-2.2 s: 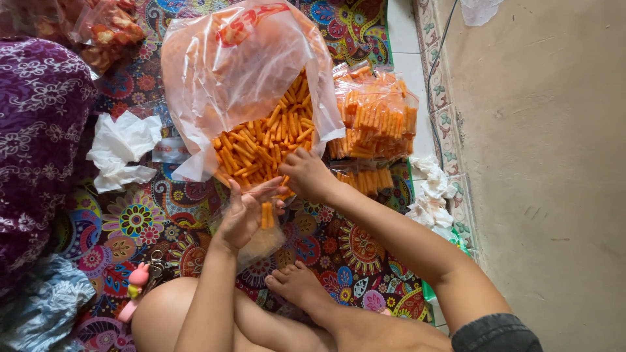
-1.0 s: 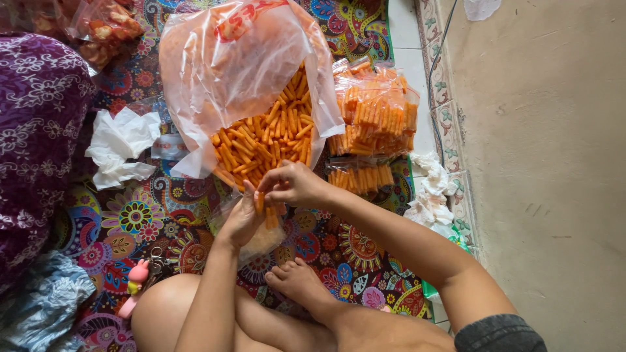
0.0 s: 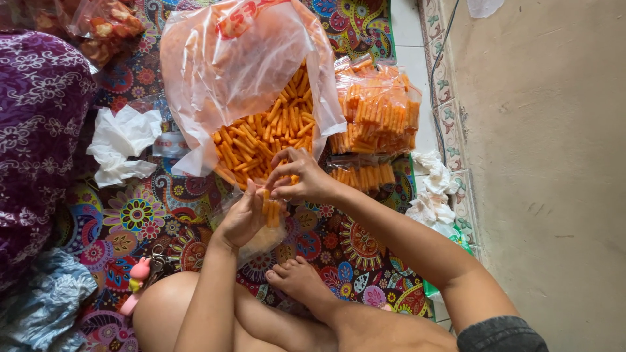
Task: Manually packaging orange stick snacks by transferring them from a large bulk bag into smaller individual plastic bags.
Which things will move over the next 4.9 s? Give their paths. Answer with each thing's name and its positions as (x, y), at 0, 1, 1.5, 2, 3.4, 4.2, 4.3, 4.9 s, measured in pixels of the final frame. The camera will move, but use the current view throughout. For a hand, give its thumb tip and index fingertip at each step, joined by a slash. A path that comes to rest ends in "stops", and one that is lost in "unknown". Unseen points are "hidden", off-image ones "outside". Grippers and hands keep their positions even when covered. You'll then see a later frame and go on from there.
small clear plastic bag: (271, 206) (261, 199) (268, 203) (265, 203) (256, 197) (265, 199) stops
orange snack stick: hidden (286, 163) (267, 186) (259, 199) hidden hidden hidden hidden
orange snack stick: hidden hidden hidden hidden hidden (279, 159) (277, 166) (277, 188)
left hand: (246, 179)/(279, 183) (231, 174)/(274, 172) (247, 175)/(282, 179) (238, 177)/(275, 177) (220, 175)/(269, 167) (247, 175)/(279, 173) (248, 176)/(278, 173) (250, 175)/(283, 176)
right hand: (270, 196)/(269, 187) (289, 166)/(289, 161) (272, 178)/(272, 168) (264, 193)/(261, 182) (286, 174)/(290, 176) (280, 157)/(280, 147) (278, 162)/(275, 153) (278, 176)/(276, 172)

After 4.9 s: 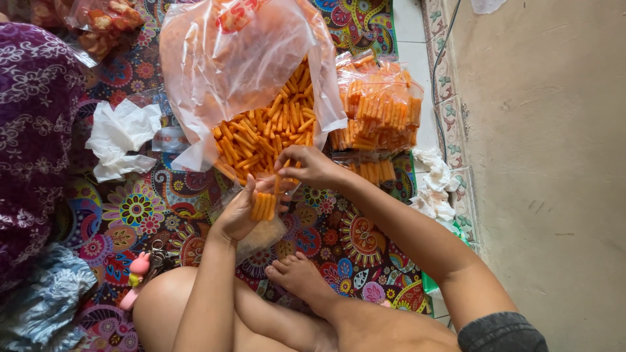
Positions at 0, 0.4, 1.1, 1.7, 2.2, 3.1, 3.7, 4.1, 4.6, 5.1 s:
small clear plastic bag: (265, 199) (265, 201) (270, 205) (269, 209) (274, 198) (279, 202) (278, 195) (275, 199) (273, 202) (276, 207)
orange snack stick: (277, 185) (265, 182) (266, 185) (261, 206) hidden hidden hidden hidden hidden hidden
left hand: (250, 172)/(283, 173) (248, 172)/(281, 174) (251, 173)/(284, 175) (246, 181)/(281, 176) (265, 182)/(276, 171) (269, 186)/(279, 183) (274, 190)/(277, 187) (239, 173)/(278, 172) (240, 178)/(287, 184) (251, 181)/(293, 192)
right hand: (279, 173)/(276, 169) (271, 173)/(270, 168) (275, 177)/(275, 170) (266, 199)/(263, 191) (271, 186)/(272, 181) (273, 193)/(271, 188) (282, 180)/(276, 162) (281, 174)/(279, 173) (273, 184)/(270, 172) (279, 194)/(285, 190)

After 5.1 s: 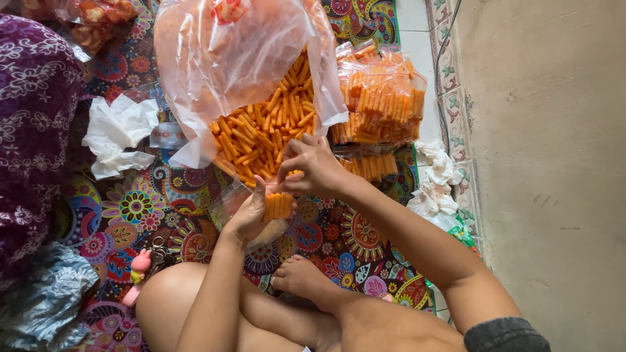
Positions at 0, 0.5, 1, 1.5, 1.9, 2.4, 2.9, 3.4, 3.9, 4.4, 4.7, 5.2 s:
small clear plastic bag: (278, 199) (279, 200) (261, 193) (247, 188) (253, 187) (260, 190) (262, 193) (270, 197) (272, 200) (276, 201) (268, 194) (266, 188)
orange snack stick: hidden hidden hidden hidden (267, 140) (264, 172) (265, 181) hidden hidden hidden hidden hidden
left hand: (252, 173)/(295, 183) (261, 176)/(291, 176) (231, 164)/(275, 157) (206, 168)/(262, 157) (215, 165)/(268, 157) (231, 163)/(274, 163) (240, 166)/(275, 165) (255, 172)/(288, 173) (250, 173)/(283, 178) (252, 168)/(297, 179) (236, 162)/(284, 169) (236, 159)/(281, 162)
right hand: (281, 186)/(287, 182) (281, 192)/(284, 190) (269, 161)/(266, 161) (278, 150)/(277, 153) (273, 135)/(269, 130) (268, 165)/(264, 161) (268, 165)/(280, 169) (278, 176)/(279, 173) (267, 190)/(267, 190) (270, 185)/(275, 192) (269, 140)/(268, 129) (268, 136)/(265, 127)

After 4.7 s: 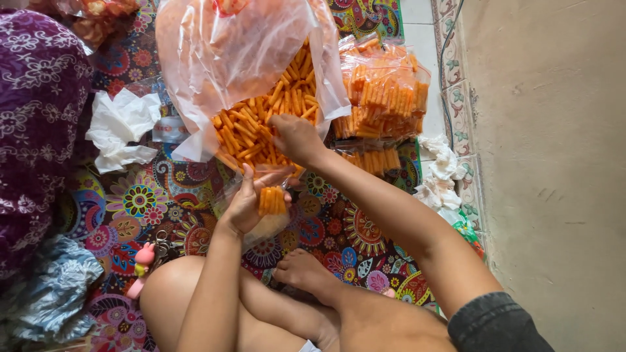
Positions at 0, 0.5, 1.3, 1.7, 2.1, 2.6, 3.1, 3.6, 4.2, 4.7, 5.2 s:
orange snack stick: hidden (272, 148) (273, 184) (275, 188) hidden hidden hidden hidden hidden hidden hidden
orange snack stick: hidden hidden hidden hidden hidden hidden hidden hidden (281, 158) (278, 180) (272, 190)
left hand: (240, 162)/(288, 169) (240, 159)/(285, 162) (253, 164)/(286, 177) (255, 164)/(280, 182) (252, 161)/(287, 175) (262, 162)/(299, 174) (253, 161)/(294, 170) (256, 163)/(296, 171) (257, 160)/(294, 167) (260, 164)/(293, 171) (255, 165)/(284, 162)
right hand: (273, 139)/(272, 128) (272, 136)/(269, 126) (273, 169)/(273, 173) (279, 184)/(275, 183) (284, 184)/(278, 185) (259, 143)/(253, 131) (266, 136)/(264, 129) (255, 130)/(253, 129) (293, 148)/(285, 144) (286, 168)/(280, 166) (274, 184)/(274, 175)

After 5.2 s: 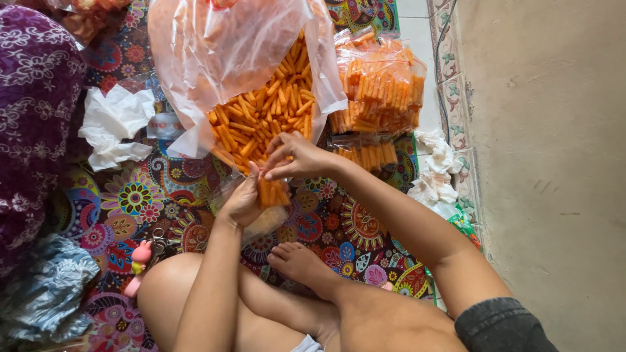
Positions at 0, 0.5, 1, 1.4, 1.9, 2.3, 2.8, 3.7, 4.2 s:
small clear plastic bag: (273, 188) (276, 171) (269, 174) (266, 177) (283, 185) (361, 175) (401, 151) (396, 151) (396, 151)
left hand: (247, 163)/(276, 160) (274, 177)/(271, 163) (269, 176)/(265, 165) (272, 174)/(270, 164) (282, 175)/(281, 176) (290, 177)/(297, 175) (249, 181)/(249, 169) (261, 203)/(253, 193) (258, 195)/(250, 198)
right hand: (266, 181)/(266, 173) (279, 170)/(280, 162) (283, 176)/(276, 154) (280, 164)/(280, 163) (292, 177)/(292, 177) (372, 155)/(369, 157) (408, 139)/(414, 129) (316, 190)/(309, 191) (277, 260)/(287, 262)

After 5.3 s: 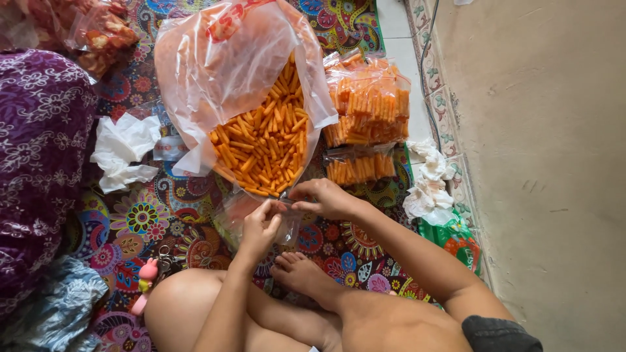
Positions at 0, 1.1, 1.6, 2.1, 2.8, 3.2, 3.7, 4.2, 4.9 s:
small clear plastic bag: (281, 221) (285, 217) (280, 213) (277, 212) (274, 209) (265, 206) (262, 207) (265, 204) (265, 184)
left hand: (280, 218)/(286, 211) (288, 212)/(293, 211) (287, 205)/(286, 215) (296, 216)/(272, 184) (294, 207)/(265, 184) (277, 202)/(256, 184) (273, 203)/(248, 186) (283, 201)/(259, 179) (249, 197)/(258, 176)
right hand: (293, 207)/(293, 202) (296, 213)/(299, 211) (300, 194)/(297, 197) (281, 201)/(285, 200) (270, 201)/(274, 198) (263, 177)/(262, 168) (247, 159)/(249, 161) (273, 190)/(273, 186) (289, 179)/(282, 178)

